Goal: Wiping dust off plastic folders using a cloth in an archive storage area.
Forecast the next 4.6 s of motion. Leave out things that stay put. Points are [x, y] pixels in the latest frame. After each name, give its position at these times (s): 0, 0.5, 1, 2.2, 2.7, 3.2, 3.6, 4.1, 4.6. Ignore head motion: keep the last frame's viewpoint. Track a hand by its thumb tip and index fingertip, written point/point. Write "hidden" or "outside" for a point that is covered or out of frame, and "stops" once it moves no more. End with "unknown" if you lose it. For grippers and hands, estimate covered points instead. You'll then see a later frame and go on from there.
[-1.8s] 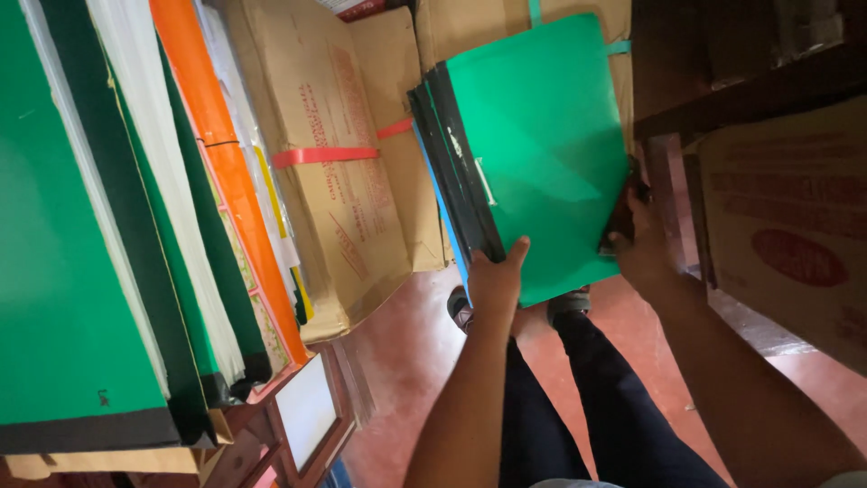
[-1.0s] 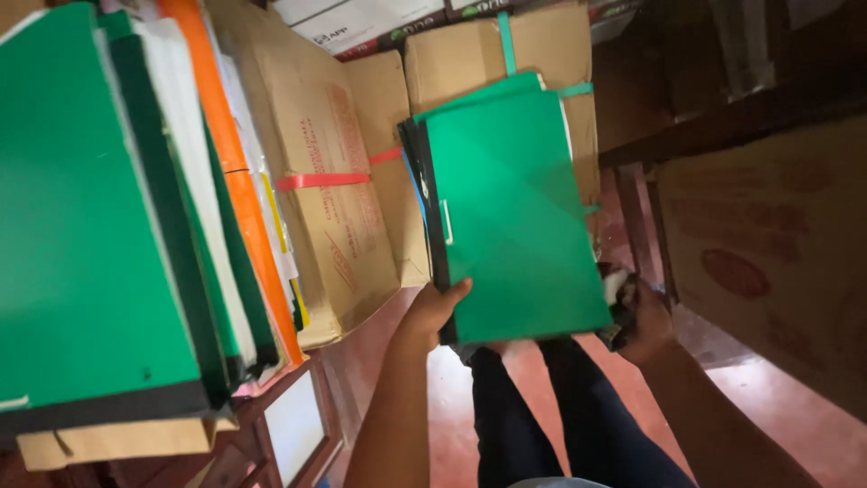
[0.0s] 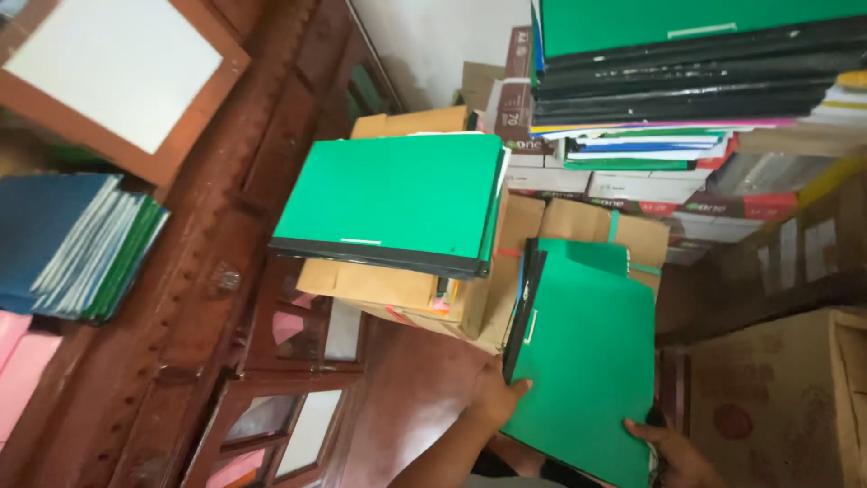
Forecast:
green folder with black spine: [583, 366] [613, 358] [607, 322] [380, 245] [418, 227] [417, 227] [418, 215] [432, 236] [438, 224]
dark red checked cloth: [656, 434] [658, 452] [662, 484] [508, 224] [532, 304] [520, 307] [542, 259] [557, 231] [564, 205]
left hand: [524, 384]/[508, 363] [529, 386]/[505, 347] [476, 358]/[454, 307] [286, 350]/[282, 339] [374, 301]/[397, 295] [269, 319]/[272, 302] [231, 204]/[231, 200] [300, 191]/[286, 221] [307, 196]/[298, 216]
right hand: [630, 421]/[631, 429] [654, 451]/[669, 432] [630, 463]/[664, 408] [507, 193]/[484, 204] [556, 220]/[503, 246] [496, 258]/[494, 248] [505, 243]/[519, 241] [526, 243]/[538, 238] [534, 227]/[555, 212]

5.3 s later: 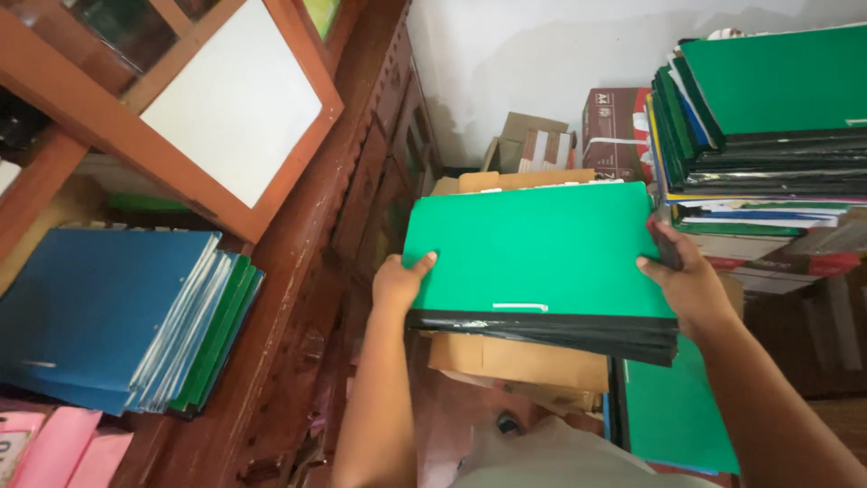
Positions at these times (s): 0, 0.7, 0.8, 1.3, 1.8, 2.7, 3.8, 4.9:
green folder with black spine: [539, 258] [549, 248] [550, 250] [551, 273] stops
dark red checked cloth: [664, 241] [673, 241] [687, 243] [782, 310] [782, 401] [764, 404] [678, 322] [672, 375]
left hand: [431, 258]/[409, 273] [440, 242]/[408, 241] [444, 239]/[404, 231] [613, 263]/[577, 214] [865, 391]/[847, 334] [680, 460]/[657, 427] [665, 419]/[647, 383] [659, 408]/[648, 387]
right hand: [643, 266]/[654, 227] [655, 263]/[667, 229] [684, 251]/[673, 232] [791, 322]/[763, 296] [817, 454]/[799, 406] [758, 402]/[764, 396] [679, 355]/[679, 341] [679, 408]/[672, 383]

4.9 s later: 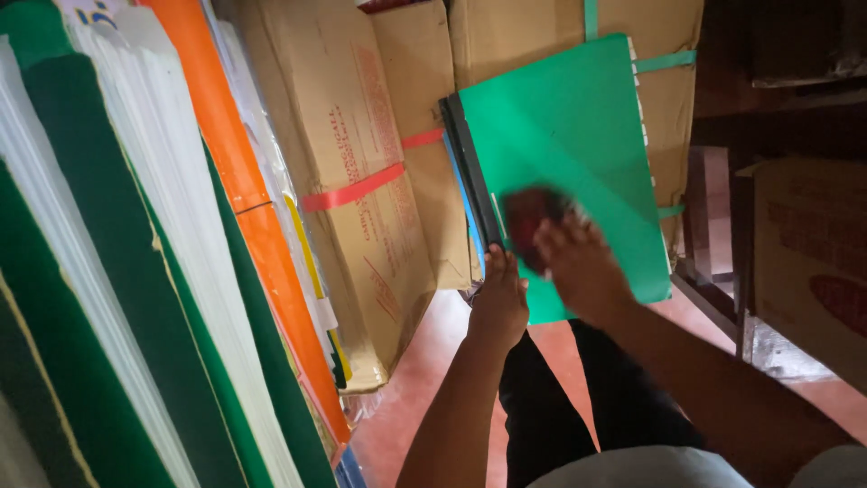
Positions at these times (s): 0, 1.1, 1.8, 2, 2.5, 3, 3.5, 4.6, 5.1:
green folder with black spine and white tabs: [562, 180] [562, 180] [562, 180] [562, 180] [562, 180] [562, 180] [560, 195] [572, 278] [600, 290]
dark red checked cloth: [536, 224] [565, 275] [582, 101] [485, 164] [597, 212] [621, 254] [639, 250] [679, 288] hidden
left hand: [524, 283]/[508, 256] [518, 293]/[511, 257] [526, 313]/[499, 255] [528, 310]/[499, 253] [518, 304]/[502, 253] [524, 318]/[498, 290] [545, 284]/[512, 289] [513, 344]/[511, 331] [519, 388]/[498, 365]
right hand: [553, 271]/[538, 236] [573, 316]/[557, 287] [551, 148]/[567, 98] [491, 210]/[469, 175] [580, 256]/[576, 220] [604, 294]/[606, 255] [620, 292]/[628, 246] [681, 230]/[663, 234] [677, 415]/[676, 346]

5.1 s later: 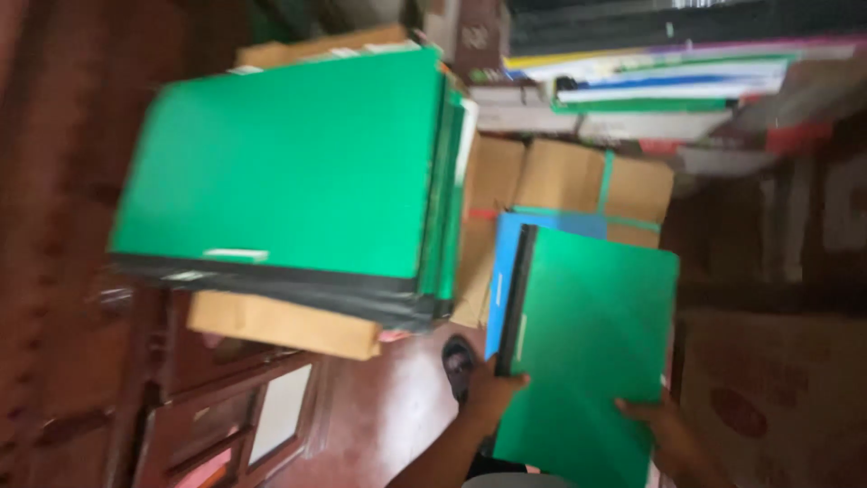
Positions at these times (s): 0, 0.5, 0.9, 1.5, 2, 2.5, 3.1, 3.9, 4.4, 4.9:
green folder with black spine and white tabs: [587, 355] [714, 254] [709, 200] hidden outside outside outside outside outside outside
dark red checked cloth: hidden hidden hidden hidden hidden hidden outside outside outside [557, 100]
left hand: [523, 383]/[512, 368] [541, 399]/[516, 370] outside unknown

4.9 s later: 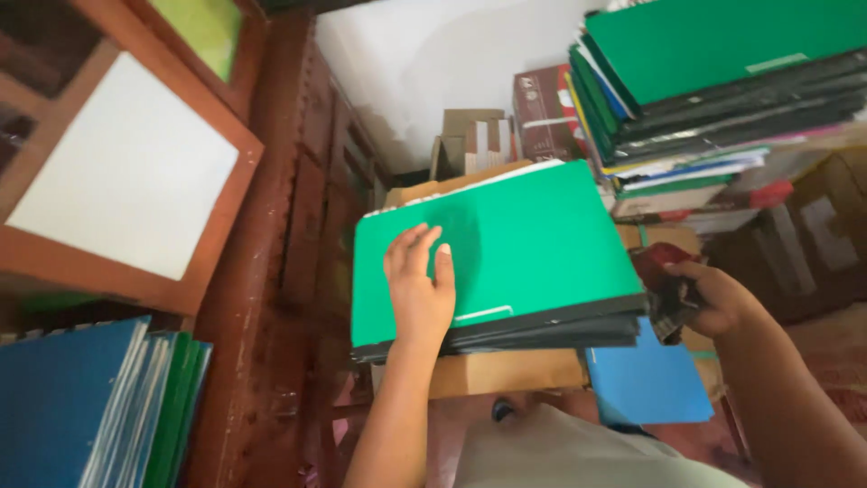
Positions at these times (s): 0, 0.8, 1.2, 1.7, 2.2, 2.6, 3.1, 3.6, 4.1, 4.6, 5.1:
blue plastic folder: [646, 380] [646, 380] [646, 380] [638, 345] [661, 341] [675, 344] stops
dark red checked cloth: [664, 285] [792, 365] [756, 385] [706, 380] [700, 391] [725, 365] [664, 383] [687, 327] [627, 331] [646, 352] [670, 406]
left hand: [446, 254]/[437, 234] [756, 436]/[763, 415] [685, 448]/[677, 428] [627, 398]/[595, 390] [644, 393]/[623, 373] [645, 392]/[622, 361] [645, 405]/[623, 378] [630, 389]/[625, 371] [627, 391]/[622, 373] [633, 395]/[618, 367] [657, 368]/[628, 353]
right hand: [675, 269]/[670, 275] [828, 359]/[807, 352] [769, 386]/[753, 380] [711, 384]/[726, 384] [704, 393]/[716, 393] [735, 377]/[738, 374] [672, 414]/[669, 387] [685, 349]/[689, 323] [630, 350]/[621, 330] [646, 371]/[634, 352] [674, 423]/[658, 414]

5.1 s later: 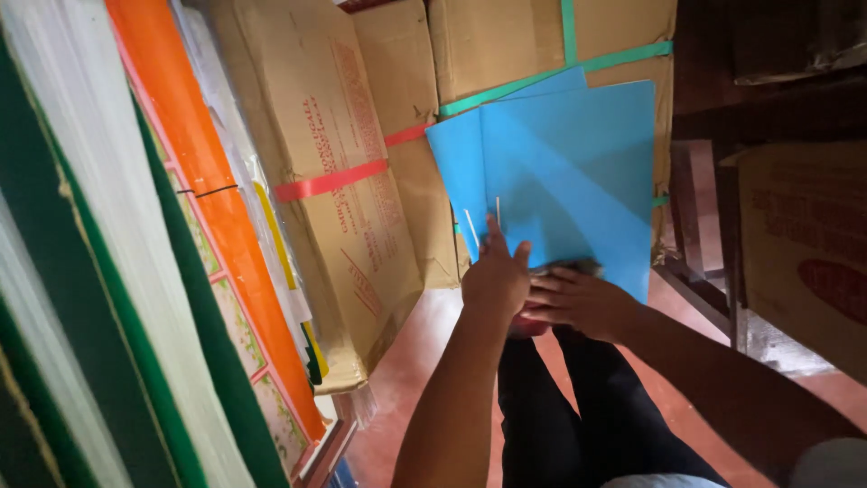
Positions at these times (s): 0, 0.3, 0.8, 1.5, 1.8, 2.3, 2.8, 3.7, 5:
blue plastic folder: [569, 197] [569, 197] [569, 197] [569, 197] [569, 197] [569, 197] [569, 197] [611, 250] hidden
dark red checked cloth: [553, 293] [548, 217] [521, 206] [556, 249] [482, 152] [597, 163] [583, 264] [763, 403] hidden
left hand: [525, 247]/[488, 221] [552, 238]/[497, 205] [532, 277]/[488, 243] [525, 260]/[494, 242] [532, 277]/[497, 240] [531, 273]/[495, 239] [530, 296]/[490, 285] [519, 392]/[502, 322] unknown
right hand: [558, 316]/[531, 311] [547, 267]/[536, 253] [523, 232]/[500, 224] [550, 272]/[538, 259] [482, 188]/[466, 158] [576, 194]/[590, 155] [604, 297]/[580, 271] [811, 278]/[738, 304] unknown

